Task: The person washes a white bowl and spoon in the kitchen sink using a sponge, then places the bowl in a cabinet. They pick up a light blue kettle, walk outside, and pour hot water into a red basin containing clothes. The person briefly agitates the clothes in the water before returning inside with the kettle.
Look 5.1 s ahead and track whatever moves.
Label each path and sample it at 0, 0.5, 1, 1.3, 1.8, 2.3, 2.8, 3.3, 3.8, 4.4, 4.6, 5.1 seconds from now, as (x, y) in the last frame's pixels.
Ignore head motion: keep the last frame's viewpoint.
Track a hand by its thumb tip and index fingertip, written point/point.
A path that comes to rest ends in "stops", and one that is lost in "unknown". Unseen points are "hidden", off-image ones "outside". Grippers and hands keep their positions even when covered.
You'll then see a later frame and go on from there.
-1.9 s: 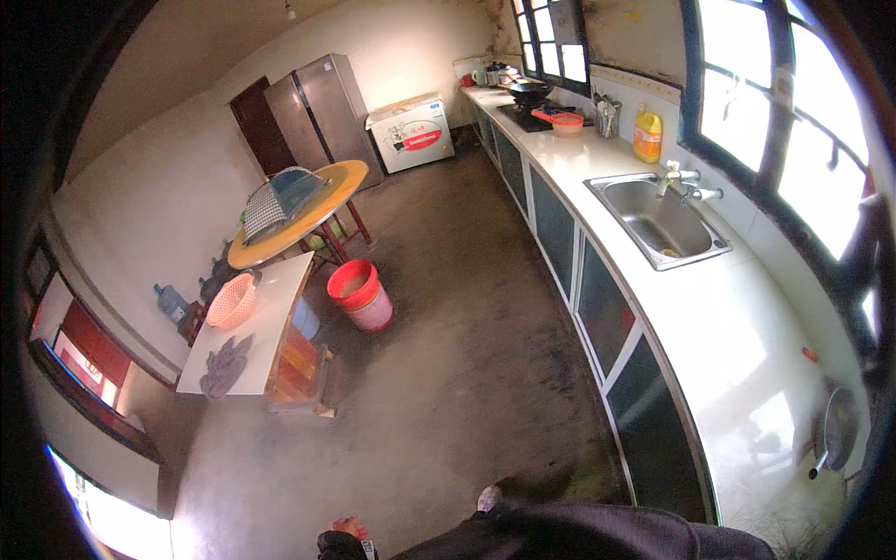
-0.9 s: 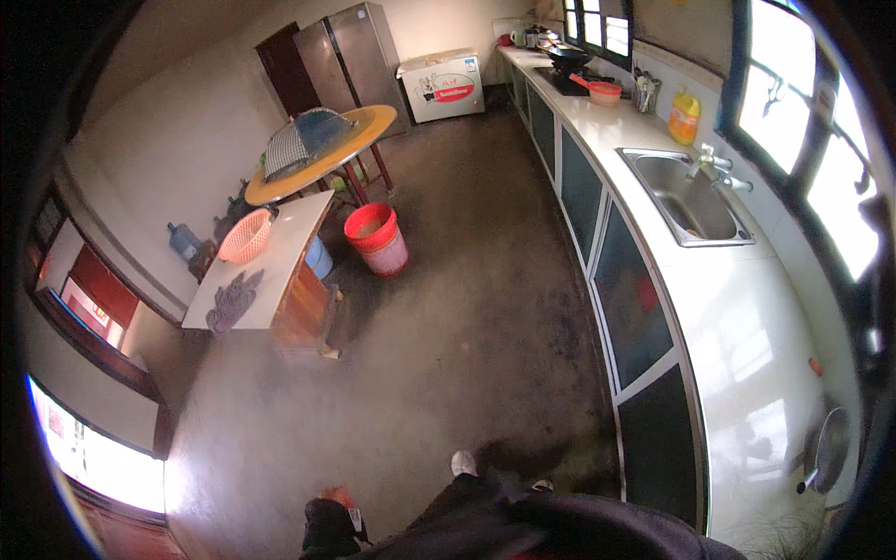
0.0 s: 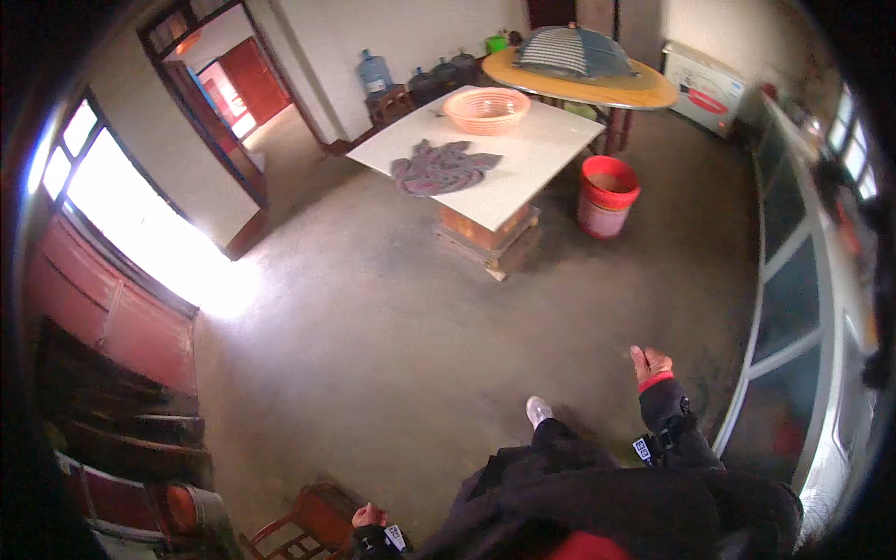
left hand: (368, 499)/(371, 508) (338, 453)/(338, 452) (312, 306)/(313, 314) (384, 229)/(381, 234) (430, 202)/(425, 199) (432, 201)/(427, 190) (419, 192)/(426, 184) (413, 184)/(412, 182) (554, 117)/(553, 119) (658, 87)/(656, 91) (652, 75)/(651, 78) (689, 66)/(689, 68)
right hand: (634, 350)/(643, 366) (491, 247)/(498, 258) (451, 240)/(457, 240) (479, 220)/(487, 228) (457, 208)/(467, 220) (445, 203)/(452, 205) (500, 219)/(502, 215) (670, 408)/(666, 411) (740, 319)/(730, 325) (766, 221)/(766, 231) (752, 159)/(754, 166) (791, 152)/(788, 156)

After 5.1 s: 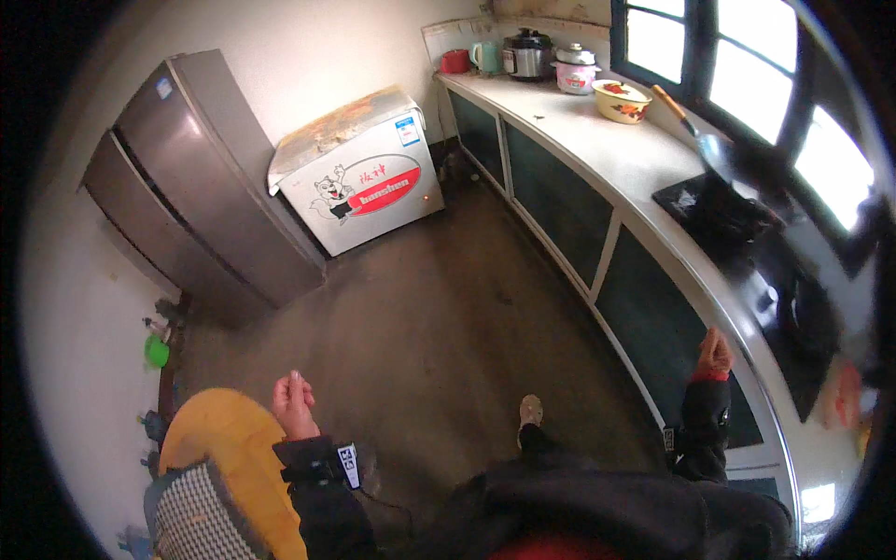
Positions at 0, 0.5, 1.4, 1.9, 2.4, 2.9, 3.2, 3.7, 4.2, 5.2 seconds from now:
light blue electric kettle: (486, 56) (486, 56) (486, 56) (486, 50) (485, 49) (472, 38) (486, 63) (607, 196) (680, 492) hidden
left hand: (291, 376)/(298, 385) (301, 244)/(300, 251) (457, 64)/(454, 65) (483, 51)/(482, 55) (481, 51)/(478, 53) (456, 37)/(457, 37) (481, 58)/(484, 60) (607, 152)/(610, 154) (721, 433)/(717, 430) unknown
right hand: (712, 329)/(704, 347) (598, 120)/(589, 136) (575, 88)/(575, 92) (531, 90)/(529, 94) (507, 97)/(505, 101) (504, 125)/(499, 129) (434, 171)/(430, 176) (349, 269)/(352, 271) (281, 463)/(293, 456) unknown

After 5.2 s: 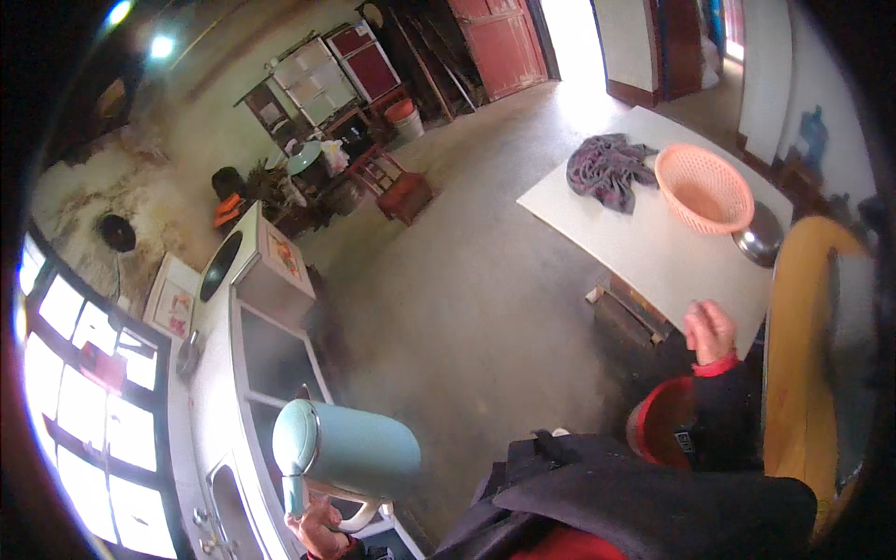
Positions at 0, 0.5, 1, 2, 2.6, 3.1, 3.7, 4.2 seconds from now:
light blue electric kettle: (347, 451) (340, 241) (393, 135) (483, 58) (516, 38) (526, 28) (540, 15) (548, 8)
left hand: (316, 501)/(316, 497) (312, 241)/(304, 244) (368, 130)/(369, 132) (466, 49)/(468, 58) (505, 36)/(503, 36) (514, 29)/(513, 28) (531, 21)/(530, 20) (542, 10)/(540, 10)
right hand: (693, 308)/(691, 324) (538, 160)/(539, 170) (542, 102)/(541, 109) (568, 49)/(567, 54) (585, 42)/(583, 48) (580, 32)/(578, 39) (582, 20)/(582, 24) (588, 4)/(588, 7)

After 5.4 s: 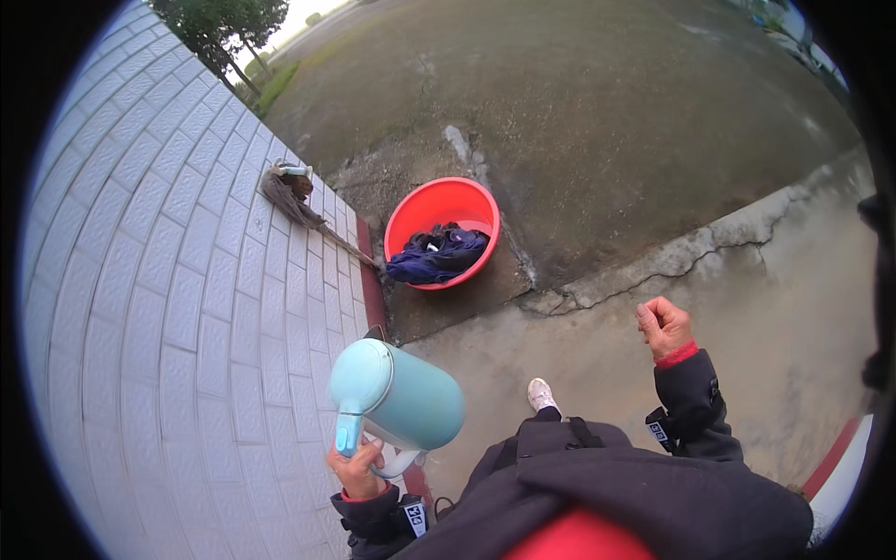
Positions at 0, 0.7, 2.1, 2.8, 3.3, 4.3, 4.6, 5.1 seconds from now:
light blue electric kettle: (396, 398) (404, 238) (441, 180) (435, 192) stops
left hand: (376, 436)/(367, 438) (393, 263)/(386, 269) (447, 182)/(443, 185) (441, 192)/(438, 195) (442, 190)/(439, 195) (452, 187)/(444, 194) stops
right hand: (639, 303)/(642, 315) (548, 168)/(554, 174) (453, 154)/(447, 151) (453, 175)/(455, 174) (455, 177)/(458, 174) (464, 183)/(468, 182) stops

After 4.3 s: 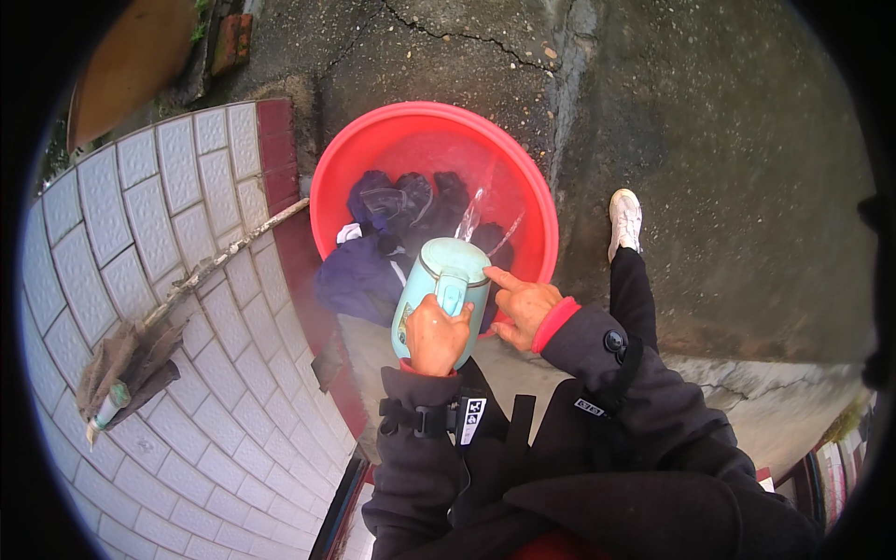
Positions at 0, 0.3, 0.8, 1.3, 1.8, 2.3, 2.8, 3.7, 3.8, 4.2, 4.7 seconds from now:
light blue electric kettle: (442, 291) (440, 292) (437, 291) (434, 287) (423, 285) (420, 280) (416, 284) (409, 284) stops
left hand: (470, 306)/(442, 309) (469, 307)/(442, 309) (471, 305)/(440, 305) (474, 303)/(446, 303) (468, 301)/(445, 299) (469, 298)/(450, 294) (463, 307)/(450, 300) (466, 315)/(454, 301) (468, 315)/(455, 301) (470, 317)/(463, 307) (472, 318)/(468, 310)
right hand: (501, 327)/(516, 313) (506, 329)/(510, 308) (500, 327)/(513, 312) (500, 328)/(517, 316) (494, 330)/(511, 317) (495, 329)/(506, 314) (495, 328)/(510, 316) (491, 324)/(490, 269) stops

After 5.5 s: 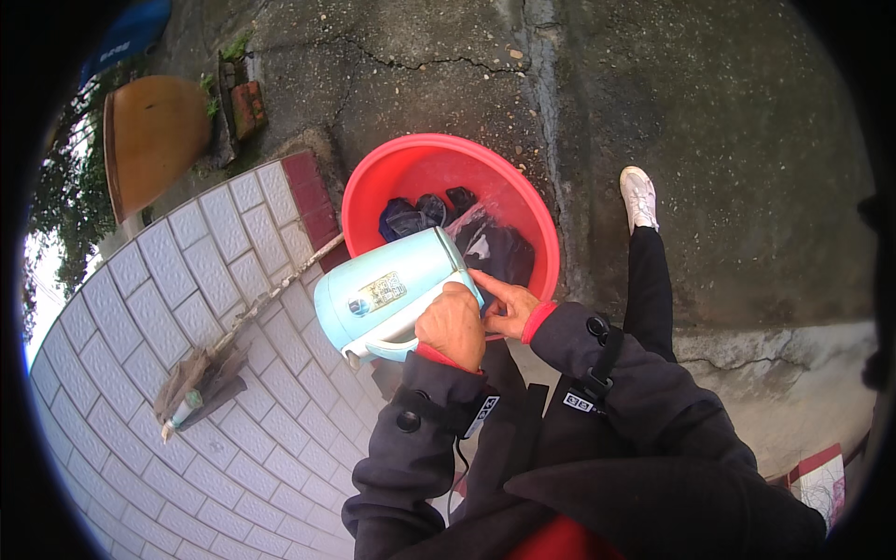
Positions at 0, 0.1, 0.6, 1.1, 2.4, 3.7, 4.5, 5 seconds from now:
light blue electric kettle: (392, 290) (390, 290) (387, 292) (386, 292) (402, 295) (368, 332) (383, 415) (388, 403)
left hand: (461, 311)/(457, 308) (460, 310)/(457, 309) (464, 312)/(458, 312) (472, 313)/(460, 311) (462, 323)/(452, 319) (376, 385)/(373, 385) (376, 460)/(380, 453) (376, 449)/(380, 442)
right hand: (488, 326)/(474, 272) (488, 326)/(473, 272) (483, 326)/(472, 268) (488, 326)/(473, 271) (498, 330)/(476, 282) (510, 241)/(492, 235) (503, 190)/(492, 181) (519, 202)/(517, 196)

